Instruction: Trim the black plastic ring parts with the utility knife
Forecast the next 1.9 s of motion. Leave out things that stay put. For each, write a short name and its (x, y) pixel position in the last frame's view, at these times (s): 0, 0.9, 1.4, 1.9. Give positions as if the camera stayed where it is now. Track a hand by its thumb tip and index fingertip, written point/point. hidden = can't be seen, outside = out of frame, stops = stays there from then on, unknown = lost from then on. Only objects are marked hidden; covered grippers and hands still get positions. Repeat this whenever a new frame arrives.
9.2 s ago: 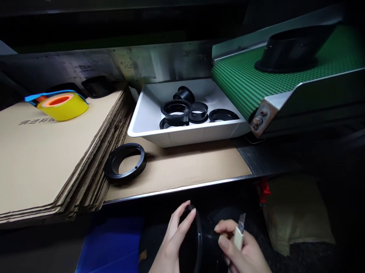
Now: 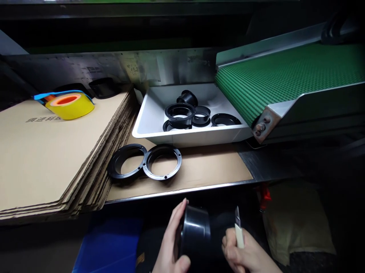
black plastic flanged ring: (194, 235) (208, 244) (203, 235) (201, 243)
cream utility knife: (240, 235) hidden hidden (236, 252)
left hand: (187, 246)/(187, 202) (188, 224)/(200, 206) (182, 205)/(190, 197) (193, 240)/(192, 207)

